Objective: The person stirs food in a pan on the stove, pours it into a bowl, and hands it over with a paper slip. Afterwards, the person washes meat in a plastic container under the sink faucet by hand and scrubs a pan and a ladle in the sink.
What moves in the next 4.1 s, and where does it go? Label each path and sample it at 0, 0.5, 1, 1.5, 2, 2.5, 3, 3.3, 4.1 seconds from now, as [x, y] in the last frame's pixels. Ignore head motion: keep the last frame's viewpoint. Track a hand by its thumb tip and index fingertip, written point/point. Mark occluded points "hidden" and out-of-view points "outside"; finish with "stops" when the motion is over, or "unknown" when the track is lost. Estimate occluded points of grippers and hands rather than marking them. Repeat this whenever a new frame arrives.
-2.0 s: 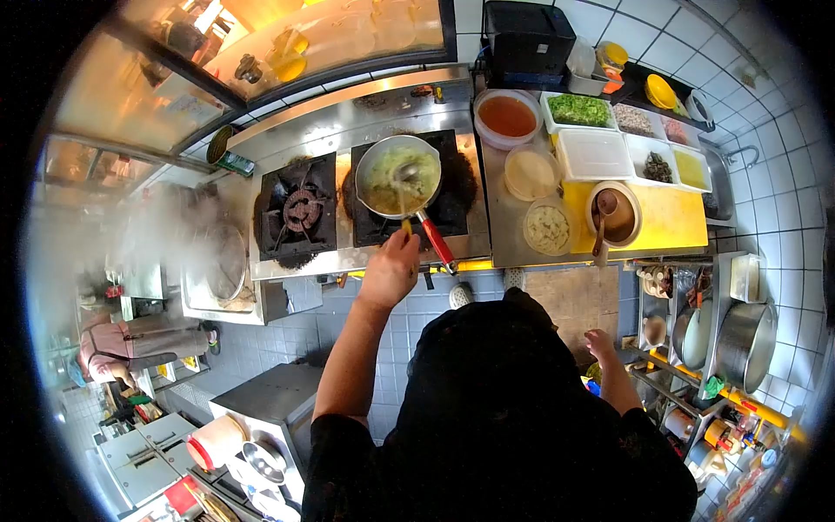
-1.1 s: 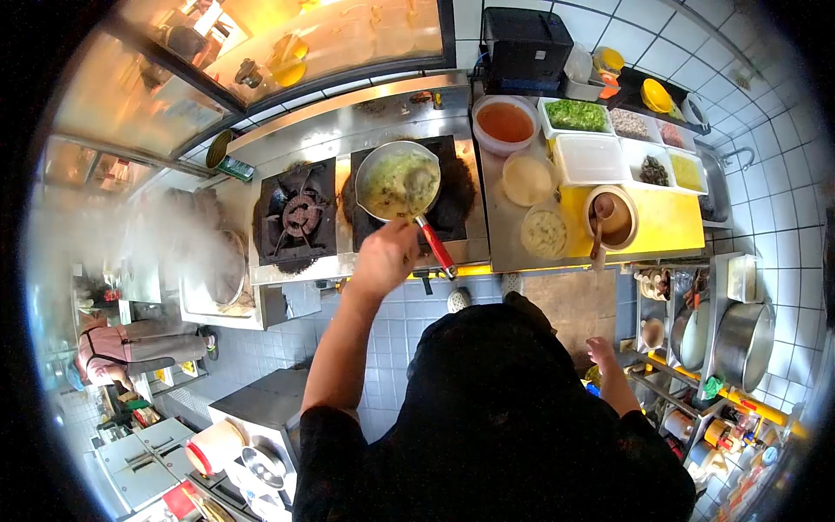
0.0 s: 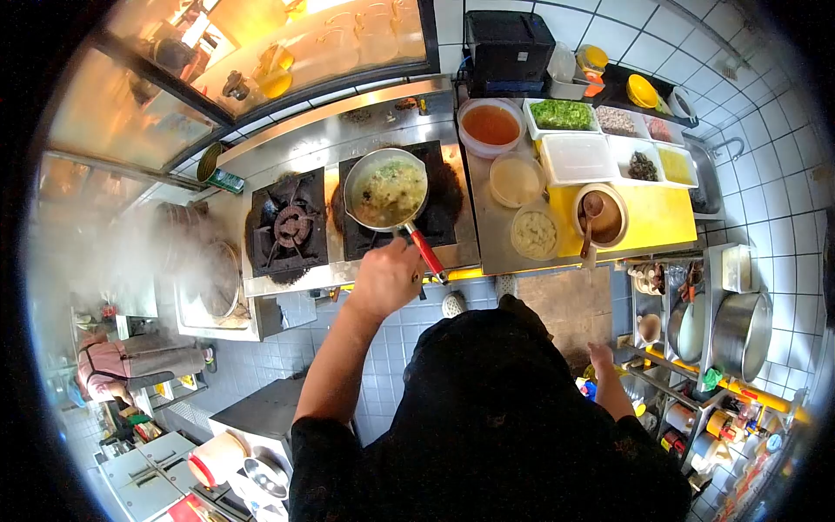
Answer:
metal ladle with yellow handle: [395, 228] [378, 217] [402, 214] [416, 222] [436, 208] [442, 201] [439, 201] [438, 202] [430, 201]
small long-handled seasoning spoon: hidden hidden hidden hidden [584, 71] [604, 68] [612, 71] [594, 69] [603, 73]
left hand: [413, 263]/[408, 258] [402, 258]/[399, 254] [410, 250]/[408, 247] [427, 258]/[428, 251] [441, 232]/[441, 226] [443, 224]/[442, 218] [440, 223]/[440, 215] [440, 225]/[440, 217] [432, 225]/[430, 217]
right hand: [587, 347]/[587, 345] [583, 341]/[589, 340] [596, 345]/[598, 346] [657, 214]/[663, 210] [589, 76]/[590, 77] [612, 78]/[611, 73] [620, 80]/[615, 77] [600, 78]/[599, 76] [615, 81]/[609, 78]

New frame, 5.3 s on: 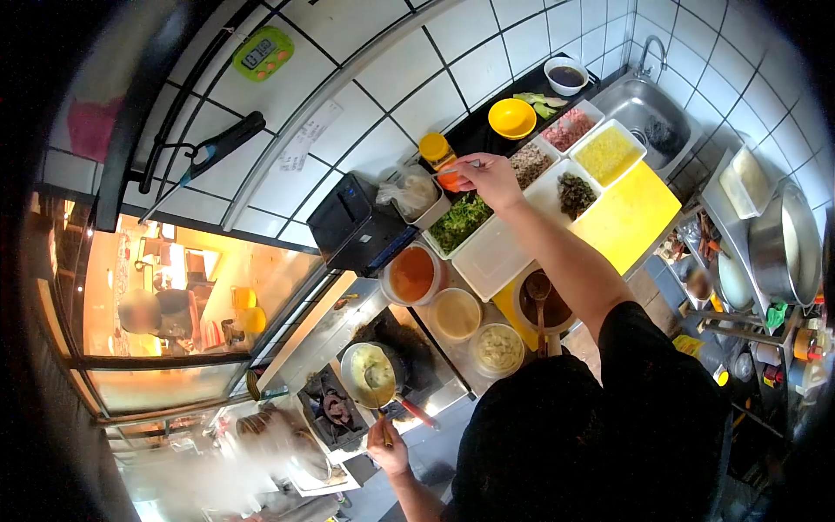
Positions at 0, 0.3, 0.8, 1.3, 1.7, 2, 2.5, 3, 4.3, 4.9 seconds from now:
metal ladle with yellow handle: [380, 408] [374, 409] [371, 422] [370, 427] [369, 404] [385, 416] [372, 407] [373, 408] [416, 361] [379, 393]
small long-handled seasoning spoon: [442, 174] [446, 172] [342, 358] [350, 368] [420, 202] [424, 194] [424, 194] hidden hidden hidden
left hand: [389, 424]/[384, 420] [385, 426]/[382, 422] [391, 442]/[384, 437] [392, 449]/[384, 443] [395, 427]/[389, 418] [403, 445]/[397, 436] [397, 428]/[391, 420] [396, 429]/[389, 420] [445, 408]/[443, 407] [407, 427]/[404, 415]
right hand: [458, 165]/[455, 165] [472, 162]/[467, 158] [365, 349]/[358, 343] [374, 368]/[369, 364] [455, 210]/[450, 201] [435, 190]/[434, 188] [437, 190]/[442, 173] [427, 194]/[432, 189] [694, 249]/[705, 236] [434, 396]/[441, 393]

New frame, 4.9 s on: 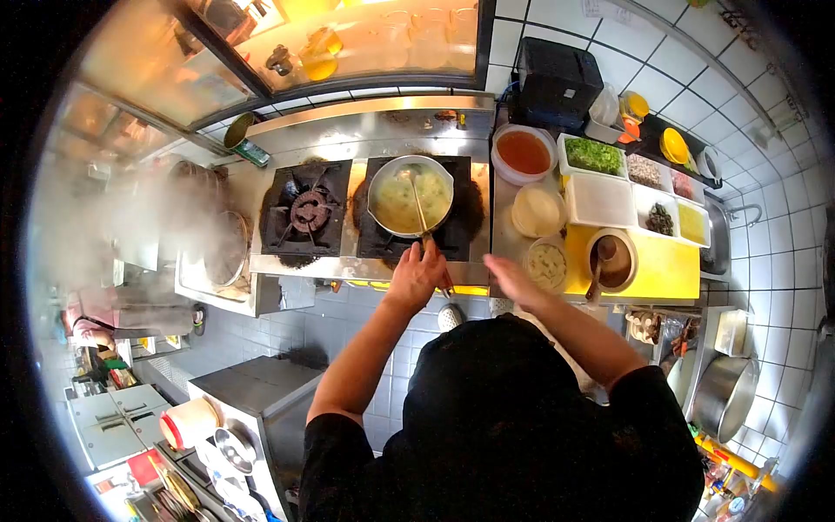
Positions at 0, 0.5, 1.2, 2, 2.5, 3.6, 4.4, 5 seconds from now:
metal saucepan with red handle: [411, 197] [410, 197] [493, 189] [653, 309] [673, 330] [669, 384] [634, 444] [645, 417]
metal ladle with yellow handle: [421, 217] [372, 225] [437, 207] [632, 318] [666, 339] [686, 363] [671, 382] [682, 375]
left hand: [434, 271]/[441, 256] [361, 233]/[364, 232] [424, 202]/[433, 202] [667, 332]/[662, 332] [679, 371]/[682, 366] [694, 381]/[700, 381] [684, 399]/[686, 398] [704, 380]/[700, 378]
right hand: [487, 260]/[483, 264] [423, 263]/[433, 265] [486, 281]/[493, 283] [628, 387]/[628, 385] [645, 392]/[643, 393] [639, 411]/[638, 414] [620, 465]/[617, 467] [626, 443]/[624, 446]

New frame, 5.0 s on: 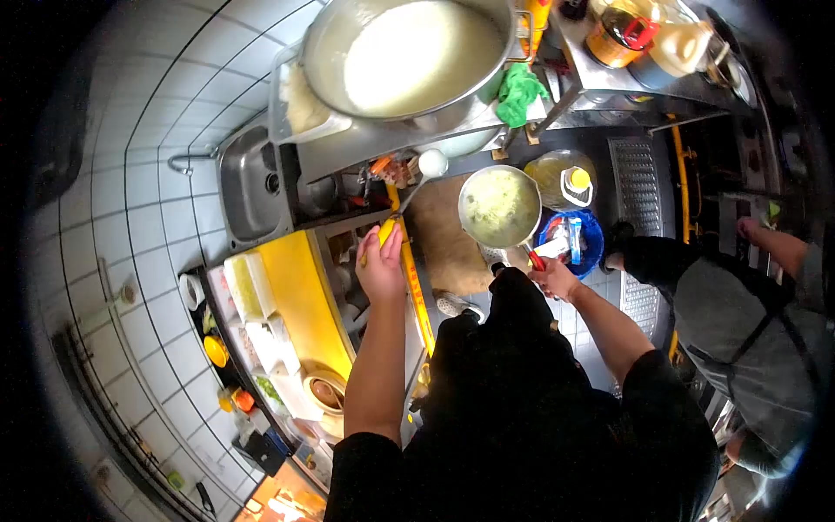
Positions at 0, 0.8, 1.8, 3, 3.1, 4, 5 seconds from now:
metal saucepan with red handle: [500, 207] [282, 294] [281, 282] [286, 275] [277, 285] [279, 281] [277, 289]
metal ladle with yellow handle: [403, 207] [314, 298] [306, 313] stops
small long-handled seasoning spoon: hidden hidden [249, 436] [232, 434] [221, 420] [239, 373] [238, 437]
left hand: [371, 236]/[377, 228] [316, 377]/[298, 364] [252, 435]/[252, 433] [249, 443]/[243, 440] [241, 438]/[236, 433] [257, 395]/[252, 388] [258, 424]/[251, 422]
right hand: [530, 276]/[535, 274] [344, 331]/[348, 326] [334, 317]/[340, 312] [343, 312]/[344, 306] [329, 324]/[334, 320] stops

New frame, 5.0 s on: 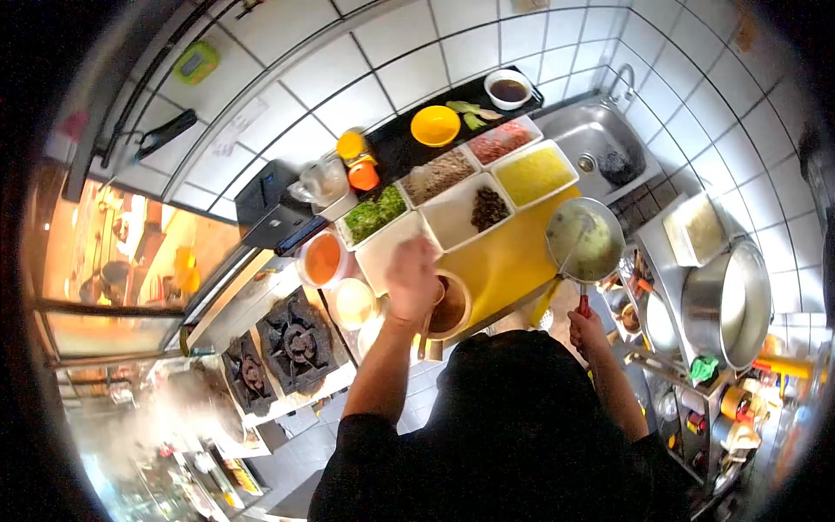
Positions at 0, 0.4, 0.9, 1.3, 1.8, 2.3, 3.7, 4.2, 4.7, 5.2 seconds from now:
metal saucepan with red handle: [584, 240] [582, 241] [581, 242] [581, 242] [587, 243] [590, 258] [512, 299] [461, 295] [448, 294] [437, 294]
metal ladle with yellow handle: [561, 271] [561, 271] [561, 271] [561, 271] [561, 271] [563, 287] [487, 341] [466, 355] [446, 338] [438, 335]
small long-handled seasoning spoon: [372, 207] [310, 202] [305, 212] [321, 195] hidden hidden hidden hidden hidden hidden
left hand: [427, 251]/[427, 238] [318, 213]/[314, 209] [315, 227]/[312, 224] [333, 208]/[329, 202] [507, 313]/[522, 290] [571, 338]/[578, 327] [472, 379]/[478, 369] [470, 416]/[467, 405] [452, 406]/[448, 396] [445, 402]/[442, 389]
right hand: [569, 314]/[575, 315] [568, 312]/[574, 315] [561, 313]/[568, 315] [563, 313]/[571, 316] [569, 309]/[572, 317] [582, 324]/[586, 331] [539, 375]/[544, 375] [496, 365]/[507, 358] stops

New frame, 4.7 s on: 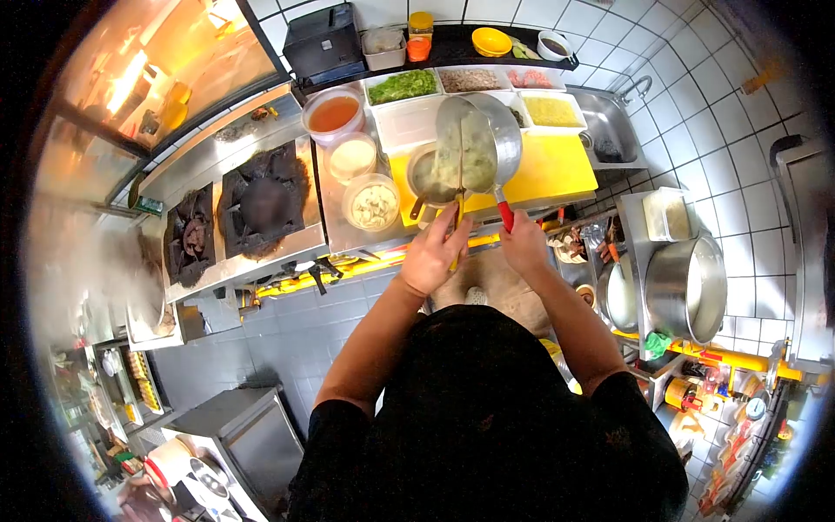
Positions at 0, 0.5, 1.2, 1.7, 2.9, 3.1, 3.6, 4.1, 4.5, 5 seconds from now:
metal saucepan with red handle: [478, 144] [469, 138] [474, 140] [479, 134] [498, 131] [500, 135] [516, 140] [518, 140] [531, 145] [599, 244]
metal ladle with yellow handle: [461, 187] [448, 187] [453, 210] [441, 209] [422, 179] [360, 169] [309, 118] [310, 123] [322, 111] [553, 159]
left hand: [459, 245]/[468, 220] [447, 245]/[455, 221] [449, 275]/[450, 247] [438, 255]/[427, 236] [438, 236]/[443, 229] [370, 196]/[378, 193] [303, 111]/[322, 105] [318, 117]/[319, 116] [320, 116]/[323, 120] [565, 139]/[567, 138]
right hand: [502, 226]/[513, 224] [504, 228]/[514, 221] [506, 223]/[517, 221] [517, 212]/[528, 208] [514, 208]/[520, 214] [515, 214]/[522, 220] [526, 224]/[532, 226] [527, 222]/[531, 225] [532, 227]/[536, 230] [572, 309]/[574, 312]

